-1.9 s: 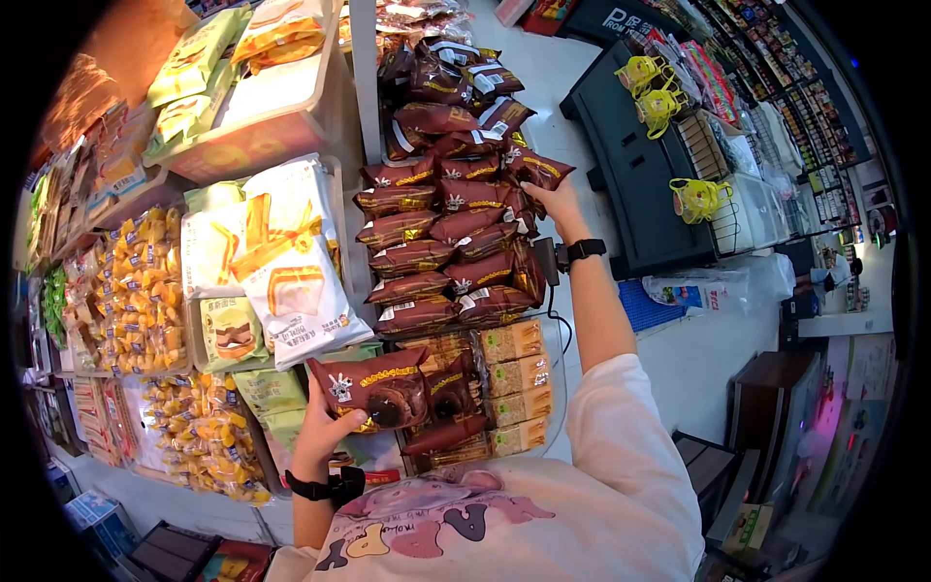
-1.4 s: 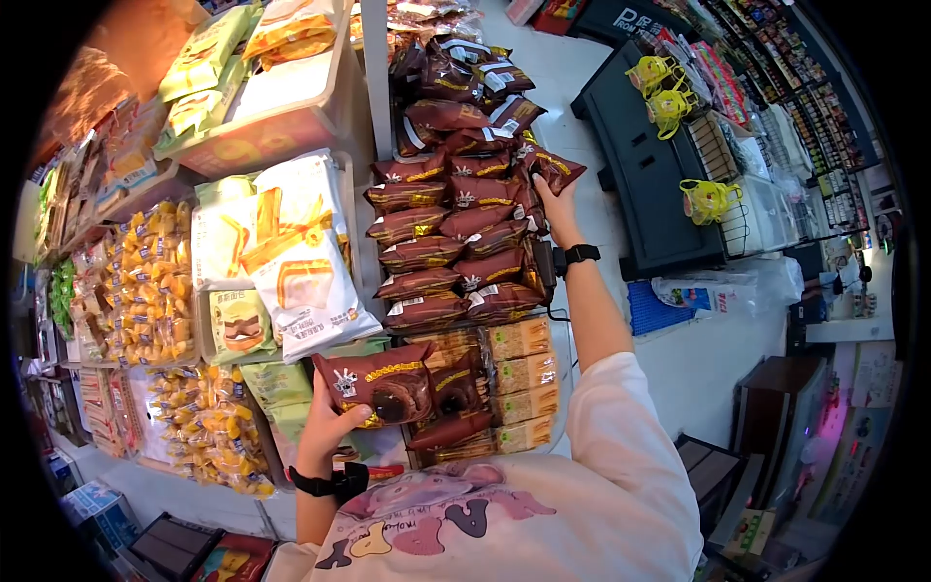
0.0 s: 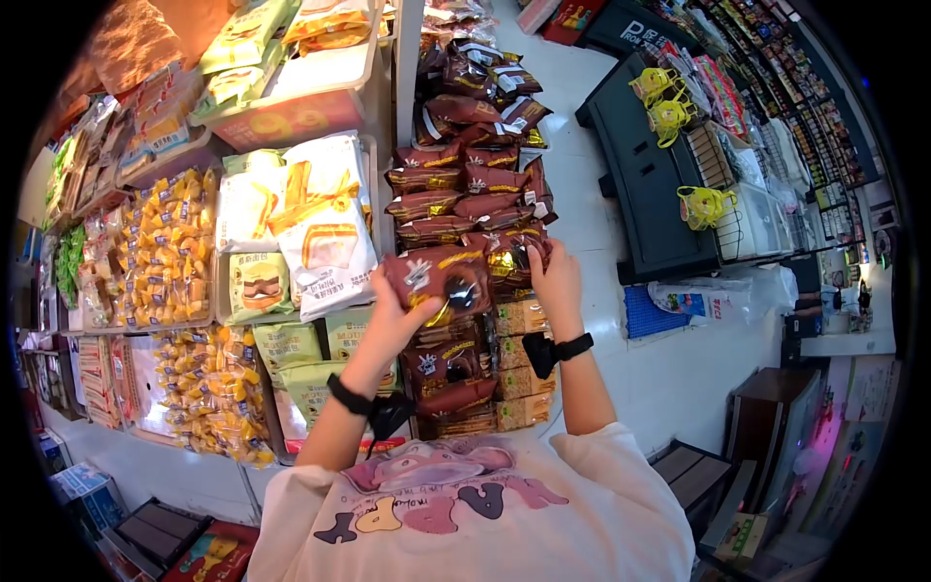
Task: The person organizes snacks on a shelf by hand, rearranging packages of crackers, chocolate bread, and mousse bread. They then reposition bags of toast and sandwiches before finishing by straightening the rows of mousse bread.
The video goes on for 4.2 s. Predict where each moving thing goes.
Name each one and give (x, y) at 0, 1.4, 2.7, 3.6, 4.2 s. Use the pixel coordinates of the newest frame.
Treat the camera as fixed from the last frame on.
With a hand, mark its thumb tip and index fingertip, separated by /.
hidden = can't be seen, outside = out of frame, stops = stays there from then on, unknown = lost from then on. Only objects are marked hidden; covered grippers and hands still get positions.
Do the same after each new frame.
brown chocolate bread pack: (439, 284) (434, 251) stops
brown chocolate bread pack: (455, 396) (489, 377) (492, 178) (498, 183) (502, 186)
brown chocolate bread pack: (444, 361) (444, 361) (466, 356) (437, 156) (428, 191)
left hand: (436, 299)/(395, 258) (435, 283)/(472, 254) (443, 393)/(469, 333) (419, 292)/(430, 262) (319, 327)/(327, 304)
right hand: (530, 251)/(550, 242) (517, 381)/(513, 359) (515, 170)/(511, 144) (458, 184)/(455, 128) (544, 149)/(539, 122)

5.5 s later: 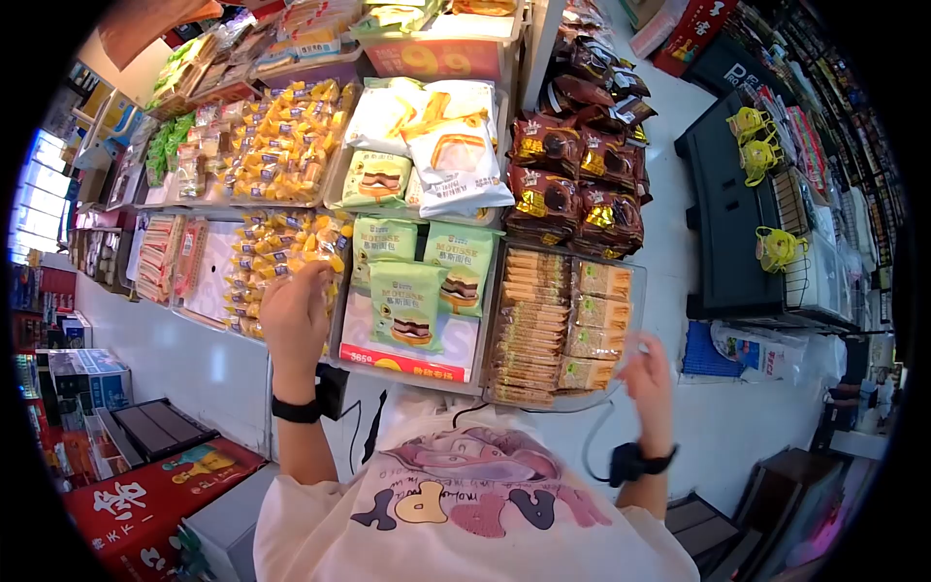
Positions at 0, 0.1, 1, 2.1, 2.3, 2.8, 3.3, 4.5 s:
white and orange toast bag: (458, 163) (458, 163) (485, 162) (523, 136) (492, 90) (447, 103) (450, 99) (458, 101)
white and orange toast bag: (390, 116) (390, 116) (390, 116) (389, 170) (387, 164) (287, 134) (328, 140) (449, 174)
left hand: (318, 281)/(322, 267) (301, 284)/(302, 265) (274, 151)/(277, 133) (383, 165)/(391, 135) (378, 165)/(381, 134) (271, 125)/(272, 114) (301, 126)/(306, 124) (409, 186)/(402, 177)
right hand: (629, 350)/(627, 338) (553, 312)/(565, 274) (518, 183)/(543, 179) (574, 94)/(577, 103) (485, 38)/(497, 39) (451, 128)/(457, 78) (457, 130)/(446, 93) (475, 188)/(507, 176)

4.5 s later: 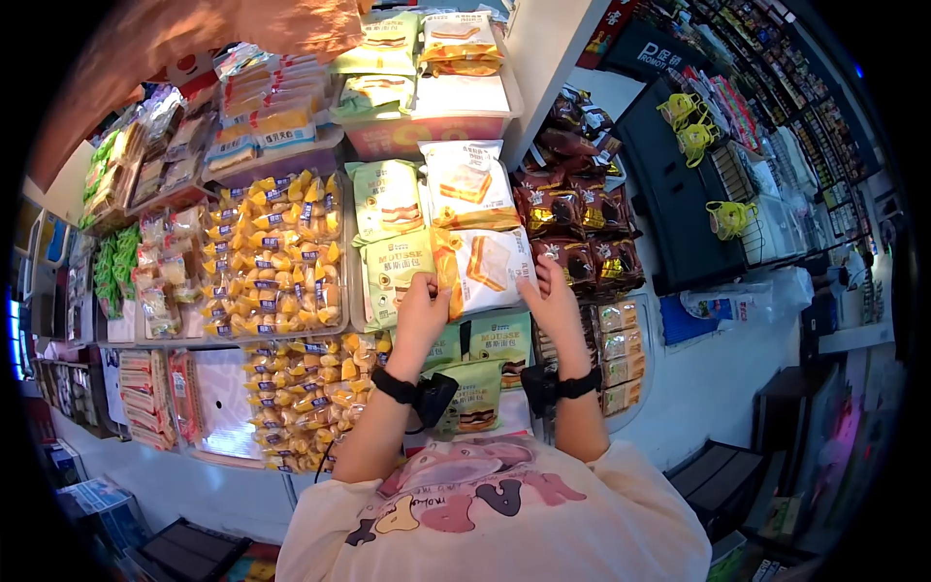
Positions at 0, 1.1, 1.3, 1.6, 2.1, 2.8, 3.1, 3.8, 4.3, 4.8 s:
green mousse bread bag: (396, 274) (396, 274) (396, 274) (396, 274) (401, 272) (404, 268) (401, 274) (402, 272) (345, 282) (355, 450)
left hand: (448, 291)/(434, 281) (410, 291)/(397, 295) (373, 285)/(368, 273) (384, 287)/(361, 271) (405, 277)/(360, 259) (421, 278)/(366, 246) (401, 263)/(353, 244) (402, 265)/(390, 267) (344, 278)/(306, 254) (349, 463)/(303, 420)
right hand: (519, 283)/(539, 260) (563, 287)/(557, 311) (549, 287)/(545, 282) (508, 294)/(507, 278) (492, 301)/(490, 287) (487, 318)/(486, 295) (486, 325)/(481, 299) unknown

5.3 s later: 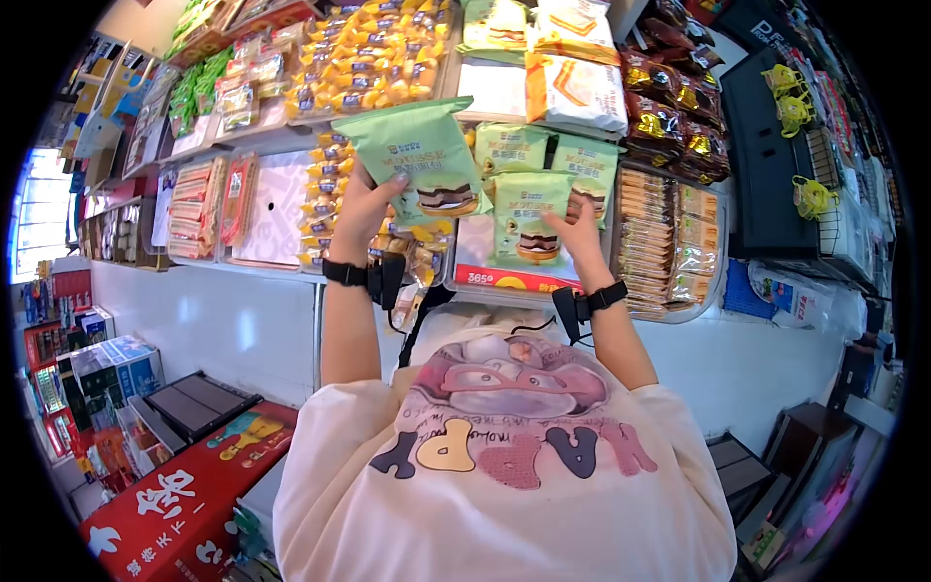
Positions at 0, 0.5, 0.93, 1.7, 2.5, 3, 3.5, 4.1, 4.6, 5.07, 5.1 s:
green mousse bread bag: (420, 160) (355, 176) (322, 182) (229, 266) (229, 262) (239, 243) (436, 219) (507, 211) (502, 211) stops
green mousse bread bag: (529, 218) (503, 212) (503, 212) (503, 212) (503, 212) (503, 212) (533, 221) (588, 217) (578, 224) (583, 217) (583, 217)
clear pack of yellow pastries: (415, 269) (415, 269) (405, 280) (370, 203) (378, 159) (384, 150) (384, 150) (384, 150) (384, 150) hidden hidden
left hand: (403, 179)/(389, 145) (342, 193)/(337, 165) (314, 205)/(309, 175) (218, 295)/(215, 269) (216, 285)/(214, 263) (227, 270)/(224, 241) (421, 236)/(407, 196) (494, 219)/(479, 194) (495, 224)/(463, 195) (460, 91)/(463, 99) (458, 67)/(463, 70)
right hand: (542, 214)/(565, 198) (425, 289)/(408, 278) (406, 300)/(402, 298) (374, 217)/(376, 210) (389, 153)/(397, 154) (498, 153)/(514, 139) (539, 226)/(551, 220) (604, 225)/(608, 220) (590, 232)/(608, 219) (679, 235)/(668, 236) (681, 232)/(671, 232)

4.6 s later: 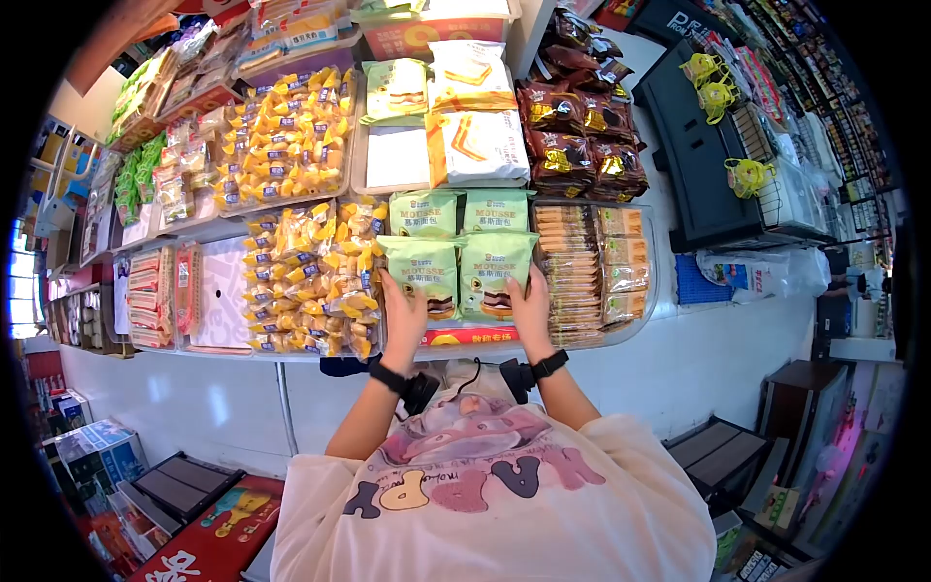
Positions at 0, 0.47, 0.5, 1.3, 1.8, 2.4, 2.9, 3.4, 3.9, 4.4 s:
white and orange toast bag: (470, 76) (470, 76) (470, 76) (470, 76) (470, 76) (470, 76) (470, 76) (470, 76) (468, 60) (388, 67)
green mousse bread bag: (396, 90) (396, 90) (396, 90) (401, 77) (367, 105) (466, 308) stops
left hand: (418, 290)/(384, 267) (357, 178)/(362, 184) (353, 152)/(361, 153) (379, 73)/(371, 75) (320, 124)/(313, 129) (439, 326)/(434, 321) (424, 331)/(415, 330) (437, 102)/(409, 106) (459, 74)/(453, 69) (380, 90)/(369, 77)
right hand: (510, 280)/(527, 262) (596, 266)/(586, 268) (597, 263)/(588, 264) (632, 307)/(629, 298) (584, 282)/(586, 259) (481, 317)/(499, 296) (509, 323)/(531, 325) (522, 105)/(530, 98) (495, 93)/(500, 87) (485, 96)/(500, 82)

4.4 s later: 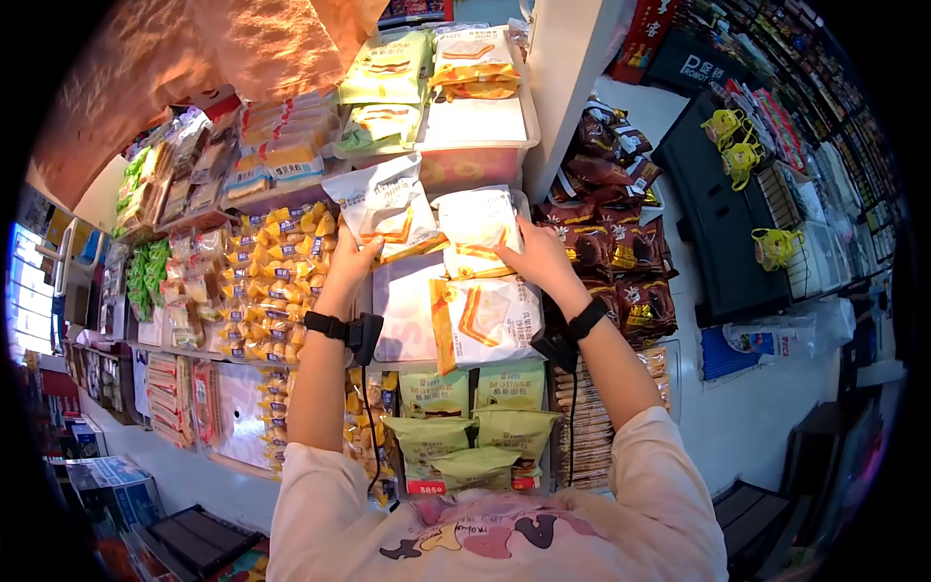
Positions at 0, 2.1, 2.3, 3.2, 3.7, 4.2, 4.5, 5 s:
white and orange toast bag: (386, 208) (358, 255) stops
white and orange toast bag: (486, 320) (486, 320) (486, 320) (486, 320) (463, 330) (356, 319) (360, 309) (373, 249)
white and orange toast bag: (480, 228) (890, 282) (845, 287) (524, 289) (516, 291) (546, 250) (515, 274) (560, 281)
left hand: (379, 240)/(366, 219) (469, 230)/(452, 218) (463, 230)/(445, 215) (463, 272)/(443, 268) (453, 312)/(450, 297) (324, 317)/(325, 306) (331, 310)/(326, 297) (351, 247)/(342, 239)

